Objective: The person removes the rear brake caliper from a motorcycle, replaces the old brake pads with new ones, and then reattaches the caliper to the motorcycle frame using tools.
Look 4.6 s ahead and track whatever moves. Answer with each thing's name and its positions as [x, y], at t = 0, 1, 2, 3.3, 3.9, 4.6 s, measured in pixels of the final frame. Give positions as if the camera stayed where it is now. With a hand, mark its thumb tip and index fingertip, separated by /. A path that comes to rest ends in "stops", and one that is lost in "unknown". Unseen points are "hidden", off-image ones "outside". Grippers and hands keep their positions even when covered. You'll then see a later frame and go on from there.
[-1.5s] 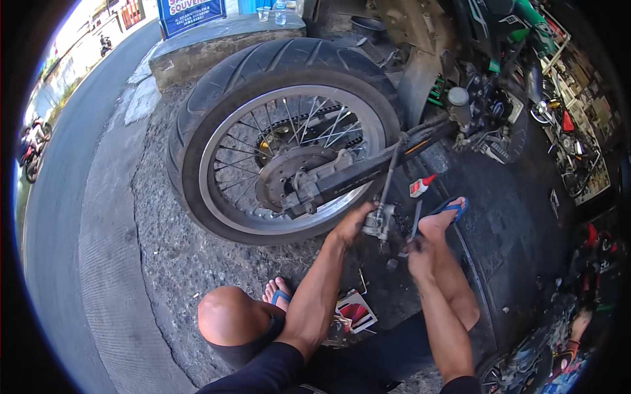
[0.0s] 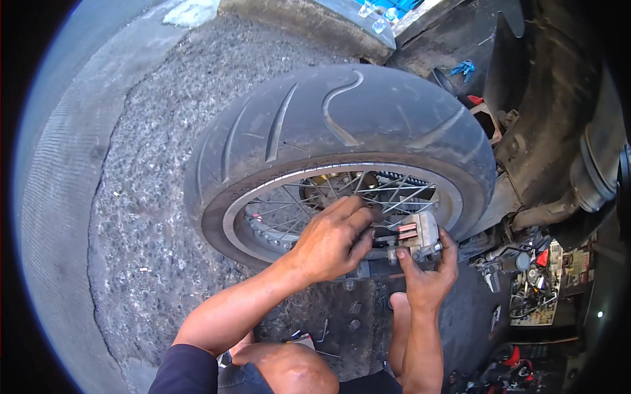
silver brake caliper: [420, 236] [424, 234] [428, 237] [422, 235] [407, 232] [388, 230]
left hand: [365, 234]/[376, 217] [369, 242]/[375, 226] [372, 256]/[392, 227] [373, 250]/[391, 227] [367, 229]/[370, 215] [379, 247]/[393, 216]
right hand: [397, 252]/[436, 229] [403, 252]/[440, 225] [405, 253]/[442, 228] [403, 260]/[437, 226] [414, 247]/[428, 222] [320, 311]/[314, 308]

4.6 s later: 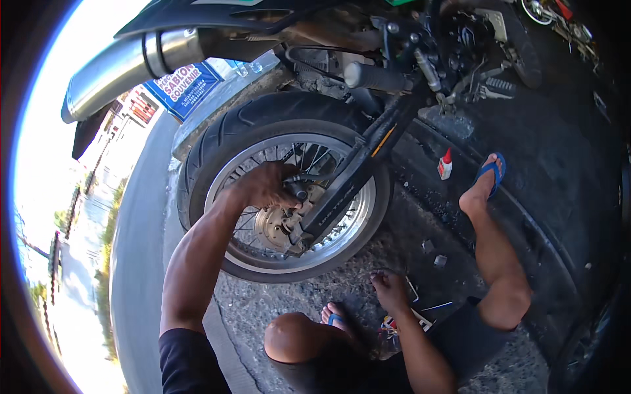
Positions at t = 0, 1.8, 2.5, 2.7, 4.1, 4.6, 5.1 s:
silver brake caliper: [299, 192] [298, 194] [305, 202] [308, 201] [292, 202] [297, 203] [303, 207]
L-shaped hex key: [411, 289] [411, 284] [413, 275] [409, 265] [406, 247] [375, 248] [288, 244]
left hand: [295, 209]/[302, 179] [300, 204]/[290, 175] [322, 188]/[306, 184] [323, 186]/[307, 183] [303, 187]/[298, 182] [311, 191]/[306, 183] [326, 189]/[311, 183]
right hand: [370, 276]/[370, 277] [416, 286]/[418, 282] [418, 277]/[424, 275] [415, 268]/[420, 265] [395, 255]/[398, 257] [377, 261]/[378, 257] [314, 245]/[319, 241]

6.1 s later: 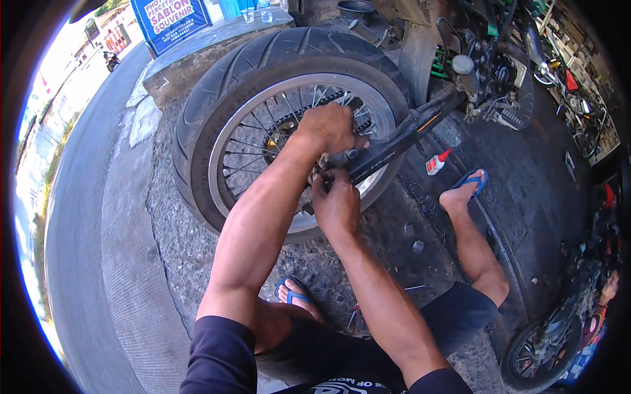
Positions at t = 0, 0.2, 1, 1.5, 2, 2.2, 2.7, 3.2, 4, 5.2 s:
silver brake caliper: [337, 158] [338, 158] [336, 157] [337, 155] [336, 156] [338, 155] [337, 156] [337, 156] [335, 156] [334, 145]
L-shaped hex key: [323, 177] [324, 184] [321, 182] [324, 182] [320, 183] [322, 181] [323, 180] [323, 182] [322, 177] [465, 203]
left hand: [365, 146]/[340, 134] [365, 144]/[340, 133] [364, 145]/[340, 131] [364, 145]/[340, 129] [364, 146]/[339, 131] [364, 146]/[340, 131] [365, 144]/[340, 132] [364, 143]/[339, 130] [364, 144]/[339, 133] [399, 252]/[398, 246]
right hand: [317, 178]/[327, 177] [327, 197]/[339, 182] [327, 187]/[317, 202] [328, 190]/[330, 194] [318, 194]/[325, 183] [319, 192]/[332, 185] [326, 193]/[329, 189] [333, 185]/[323, 196] [325, 182]/[315, 201] [470, 213]/[463, 217]

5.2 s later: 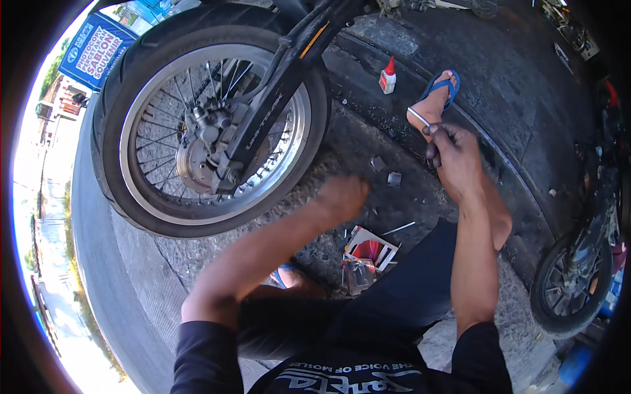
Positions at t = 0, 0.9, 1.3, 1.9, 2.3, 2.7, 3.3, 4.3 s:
L-shaped hex key: [419, 118] [380, 161] [354, 169] [304, 155] [279, 131] [259, 110] [259, 112] [266, 109]
left hand: [362, 196]/[361, 188] [358, 146]/[374, 159] [328, 145]/[346, 153] [278, 142]/[297, 142] [262, 136]/[289, 129] [250, 141]/[268, 133] [197, 79]/[199, 92] [238, 80]/[237, 91]
right hand: [429, 130]/[423, 137] [391, 170]/[390, 173] [359, 177]/[362, 177] [314, 168]/[318, 166] [289, 144]/[296, 145] [263, 115]/[277, 118] [256, 120]/[267, 110] [271, 101]/[269, 121]

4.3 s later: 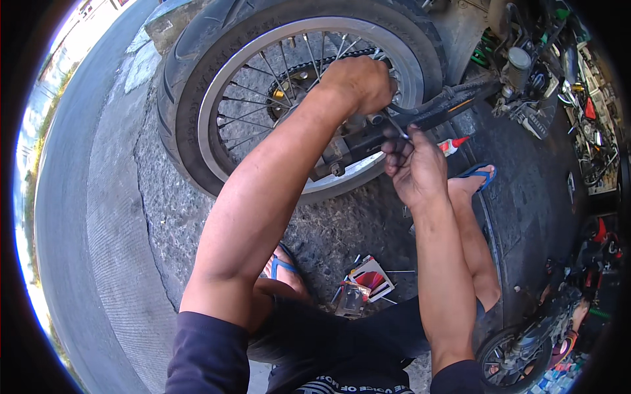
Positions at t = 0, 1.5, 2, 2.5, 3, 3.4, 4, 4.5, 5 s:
L-shaped hex key: [396, 127] [397, 129] [393, 125] [379, 124] hidden hidden hidden hidden hidden
left hand: [391, 86]/[371, 90] [400, 80]/[375, 87] [395, 81]/[370, 88] [380, 82]/[351, 88] [371, 92]/[344, 100] [358, 93]/[339, 101] stops
right hand: [409, 126]/[388, 137] [398, 133]/[398, 143] [385, 137]/[392, 124] [380, 134]/[382, 157] [556, 118]/[552, 120] [527, 108]/[528, 113] [525, 112]/[526, 118] [526, 111]/[528, 116] [529, 103]/[530, 107]

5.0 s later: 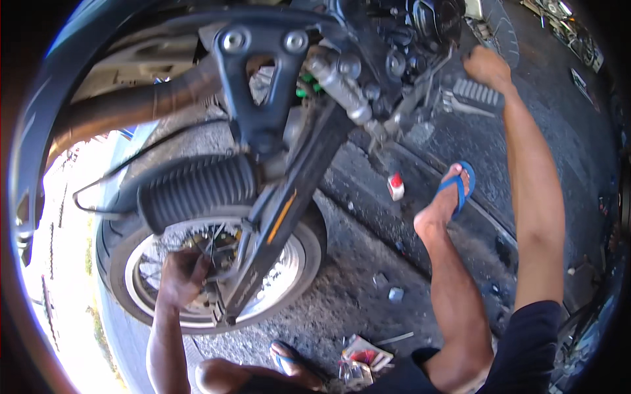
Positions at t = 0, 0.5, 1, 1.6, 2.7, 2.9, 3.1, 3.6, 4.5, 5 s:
L-shaped hex key: hidden hidden [238, 277] [233, 273] [245, 272] [243, 273] [241, 274] [242, 271] [231, 276] [272, 263]
long T-handle socket wrench: hidden hidden hidden hidden [398, 227] [364, 211] [338, 229] [307, 219] [316, 298] [326, 284]
left hand: [205, 258]/[203, 268] [206, 239]/[204, 246] [179, 235]/[189, 230] [241, 277]/[264, 275] [248, 270]/[264, 273] [247, 273]/[265, 276] [245, 274]/[263, 277] [248, 275]/[263, 275] [231, 282]/[265, 297] [295, 302]/[318, 309]
right hand: [464, 47]/[472, 48] [372, 302]/[375, 302] [351, 333]/[362, 329] [349, 341]/[360, 341] unknown

